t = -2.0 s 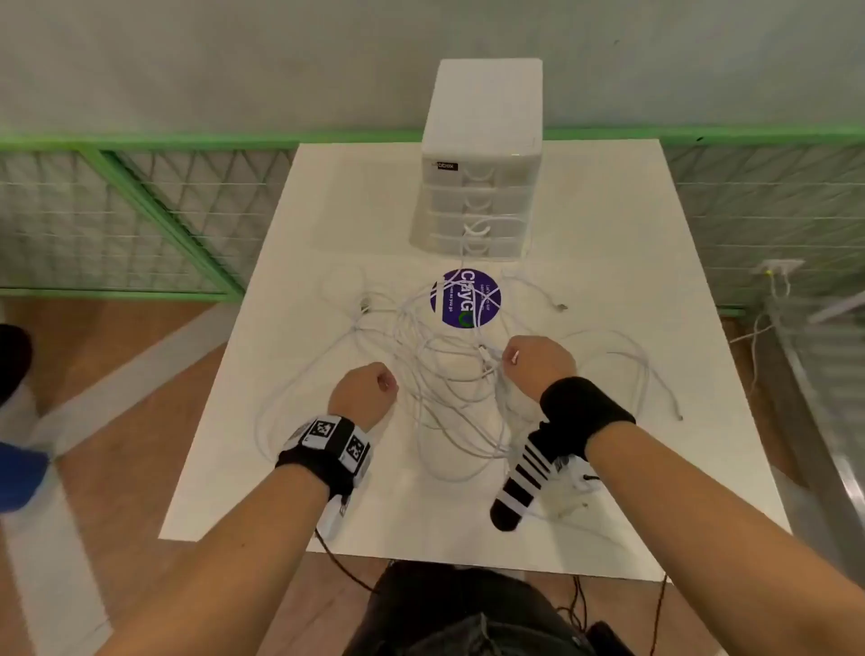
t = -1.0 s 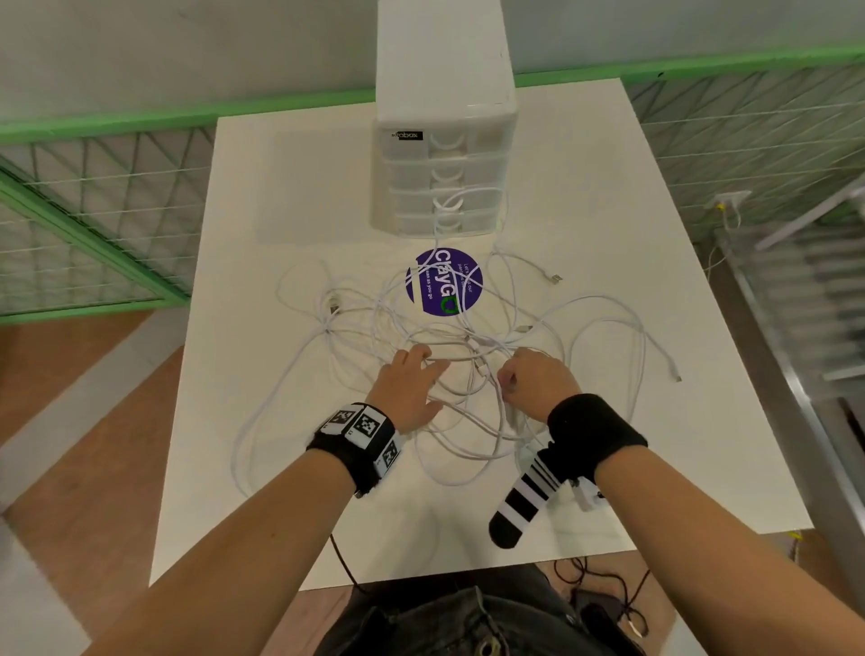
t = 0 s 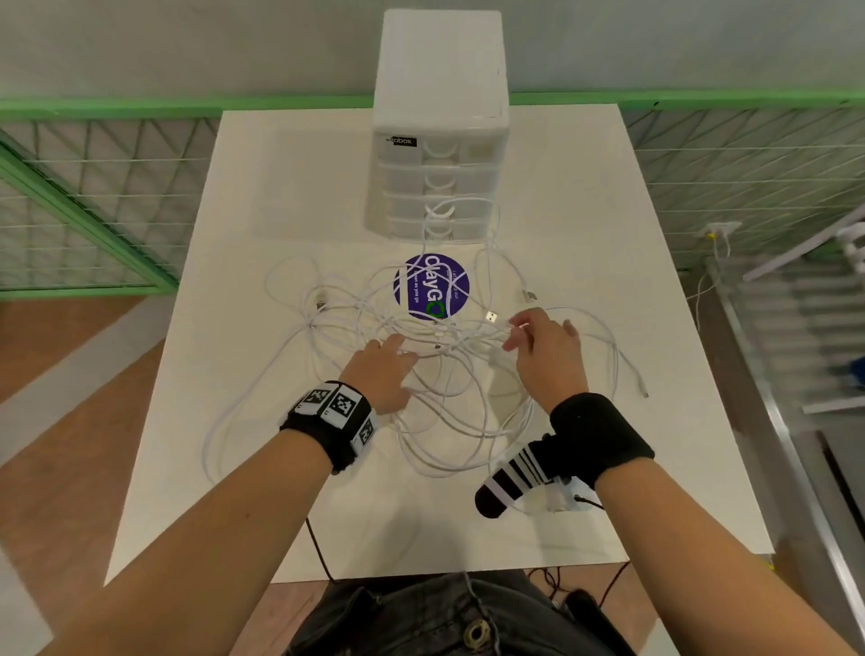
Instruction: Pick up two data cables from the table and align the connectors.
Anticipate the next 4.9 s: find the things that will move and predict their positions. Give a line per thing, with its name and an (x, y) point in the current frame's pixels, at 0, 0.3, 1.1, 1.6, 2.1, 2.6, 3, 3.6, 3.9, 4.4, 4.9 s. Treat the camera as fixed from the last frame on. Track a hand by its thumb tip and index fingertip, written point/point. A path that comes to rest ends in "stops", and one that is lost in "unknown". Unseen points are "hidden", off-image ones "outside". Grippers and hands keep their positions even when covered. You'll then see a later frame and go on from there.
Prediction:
bunch of white data cables: (446, 354) (443, 352) (448, 357) (448, 349) (420, 352) (401, 348) (400, 345) (437, 349) (455, 342) (462, 349) (470, 382)
left hand: (408, 388)/(413, 357) (429, 365)/(411, 360) (431, 341)/(408, 366) (424, 315)/(407, 340) (301, 258)/(291, 300) (302, 275)/(311, 271) (313, 284)/(311, 284) (420, 238)/(432, 241) (448, 218)/(452, 231) (450, 207)/(465, 220) (451, 256)/(476, 273)
right hand: (522, 330)/(511, 327) (483, 314)/(474, 303) (498, 335)/(501, 331) (527, 292)/(529, 304) (516, 290)/(525, 288) (473, 254)/(483, 253) (436, 257)/(452, 268) (453, 231)/(471, 242) (483, 230)/(474, 211) (488, 254)/(471, 226) (483, 295)/(470, 252)

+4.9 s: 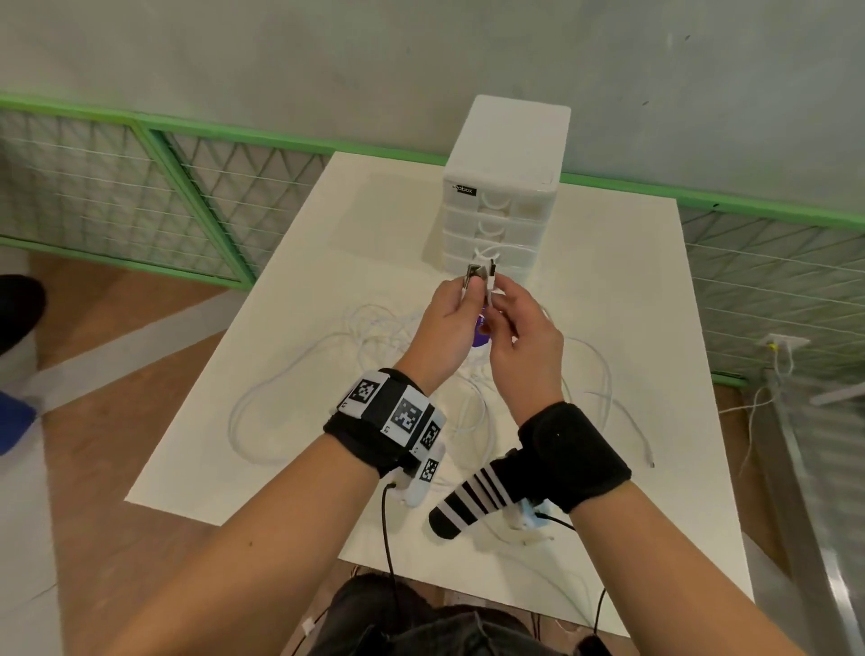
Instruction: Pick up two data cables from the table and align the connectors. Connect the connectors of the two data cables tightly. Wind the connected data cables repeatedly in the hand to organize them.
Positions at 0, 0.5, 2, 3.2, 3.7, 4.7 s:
bunch of white data cables: (470, 385) (468, 403) (441, 378) (491, 287) (448, 266) (462, 244)
left hand: (476, 273)/(495, 294) (488, 291)/(495, 306) (466, 257)/(466, 269) (489, 270)/(479, 317) (407, 117)/(447, 126) (431, 116)/(435, 175)
right hand: (497, 313)/(493, 276) (488, 320)/(492, 309) (457, 296)/(449, 310) (536, 230)/(516, 223) (450, 305)/(453, 316) (457, 289)/(462, 300)

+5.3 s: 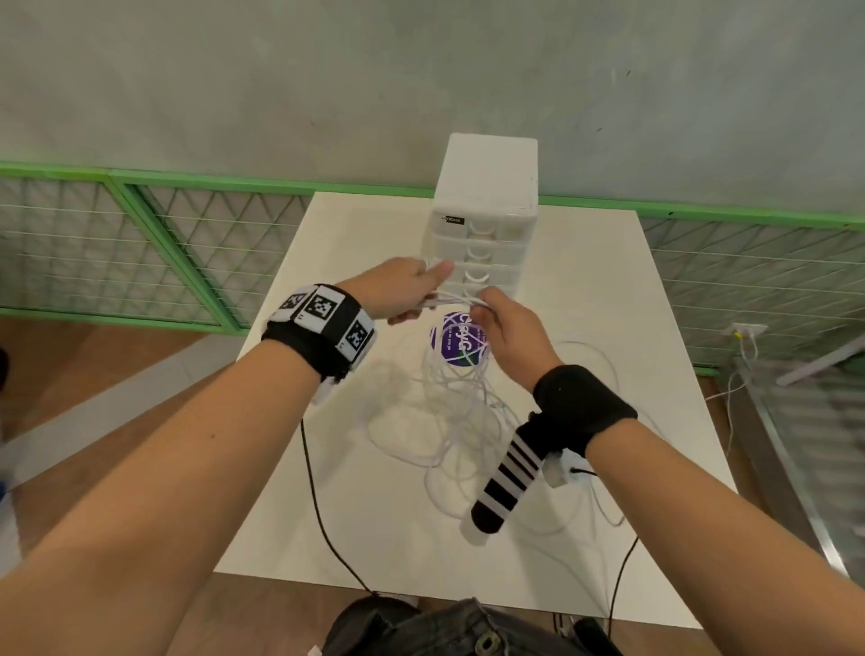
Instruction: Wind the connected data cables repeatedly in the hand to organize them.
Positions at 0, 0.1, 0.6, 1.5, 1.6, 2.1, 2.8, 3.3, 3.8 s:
bunch of white data cables: (457, 318) (465, 340) (477, 281) (439, 268) (425, 254) (454, 339) (456, 318) (461, 286) (478, 284)
left hand: (454, 263)/(429, 304) (480, 293)/(442, 333) (431, 176)/(422, 221) (393, 148)/(439, 170) (379, 143)/(419, 155) (470, 275)/(445, 325) (463, 254)/(443, 312) (439, 219)/(452, 270) (433, 348)/(445, 345)
right hand: (474, 309)/(468, 313) (485, 302)/(478, 304) (472, 341)/(478, 332) (442, 339)/(446, 350) (438, 345)/(439, 353) (461, 292)/(450, 290) (445, 294)/(431, 283) (459, 256)/(457, 263) (491, 232)/(490, 251)

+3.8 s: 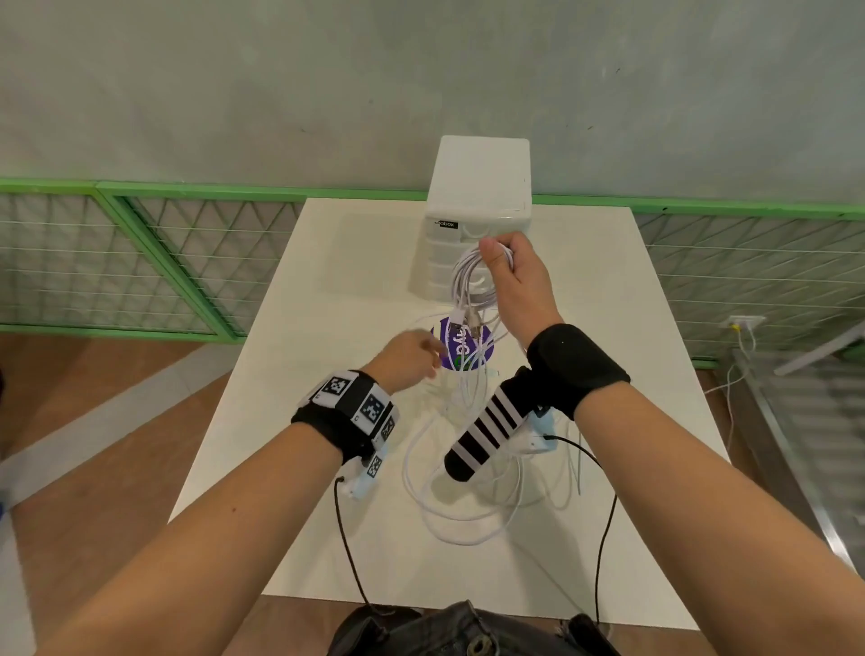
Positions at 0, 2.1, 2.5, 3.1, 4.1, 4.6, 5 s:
bunch of white data cables: (474, 291) hidden hidden (481, 340) (503, 266) (500, 274) (503, 279)
left hand: (430, 356)/(443, 352) (617, 325)/(612, 327) (581, 355)/(589, 349) (482, 223)/(500, 234) (495, 204)/(480, 254) (507, 237)/(471, 273) (521, 240)/(515, 291)

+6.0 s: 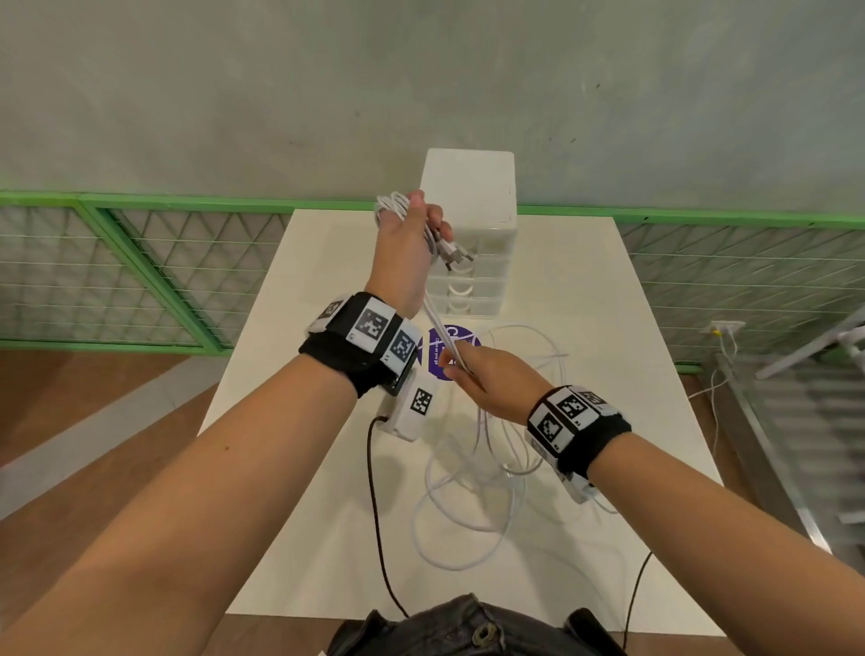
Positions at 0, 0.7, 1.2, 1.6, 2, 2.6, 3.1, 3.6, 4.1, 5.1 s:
bunch of white data cables: (426, 243) (455, 311) (417, 296) (459, 283) (466, 294) (449, 321) (446, 317) (442, 244) (420, 230) (451, 251)
left hand: (414, 200)/(425, 202) (462, 304)/(434, 321) (395, 263)/(379, 291) (470, 274)/(456, 298) (498, 313)/(467, 318) (481, 329)/(479, 340) (481, 285)/(475, 317) (430, 168)/(466, 198) (456, 235)/(442, 258) (488, 233)/(473, 252)
right hand: (449, 367)/(446, 363) (511, 319)/(502, 320) (574, 348)/(568, 332) (454, 327)/(470, 252) (485, 309)/(479, 310) (476, 312)/(446, 300) (478, 287)/(472, 297) (446, 375)/(448, 378) (470, 316)/(462, 321) (465, 353)/(466, 333)

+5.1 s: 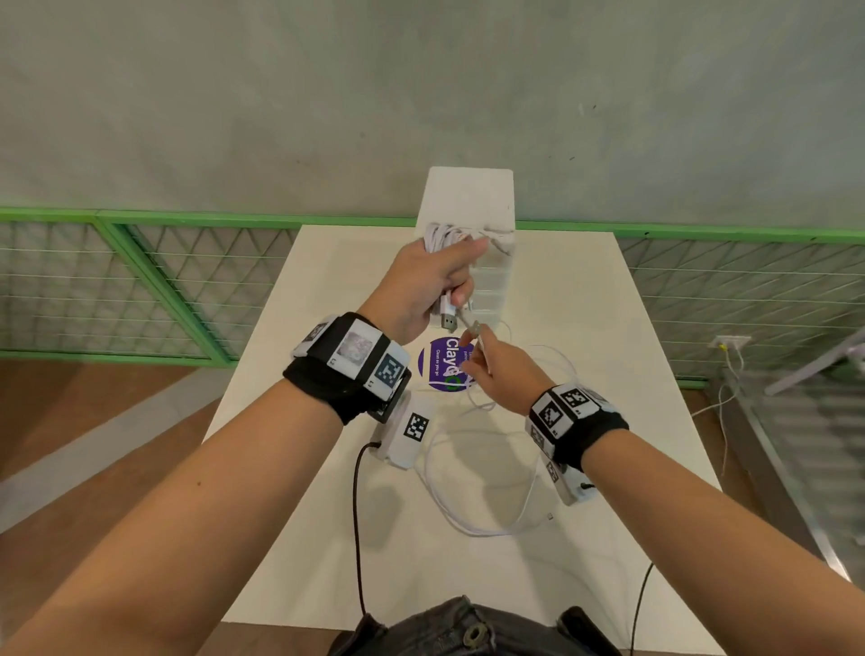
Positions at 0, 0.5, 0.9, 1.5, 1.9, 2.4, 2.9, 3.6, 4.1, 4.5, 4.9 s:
bunch of white data cables: (447, 264) (413, 285) (423, 260) (418, 286) (430, 284) (428, 323) (458, 287) (402, 263) (469, 302) (449, 234) (388, 219)
left hand: (482, 246)/(466, 264) (390, 220)/(404, 255) (471, 266)/(450, 284) (450, 299)/(420, 304) (458, 295)/(430, 311) (454, 356)/(423, 352) (466, 246)/(462, 285) (450, 280)/(436, 295) (490, 307)/(454, 336) (437, 172)/(456, 216) (404, 181)/(426, 223)
right hand: (463, 363)/(464, 343) (471, 406)/(464, 391) (448, 350)/(436, 347) (485, 372)/(479, 369) (458, 338)/(464, 291) (502, 287)/(491, 287) (456, 332)/(454, 333) (442, 337)/(437, 344) (500, 295)/(499, 294) (469, 368)/(475, 372) (453, 373)/(452, 379)

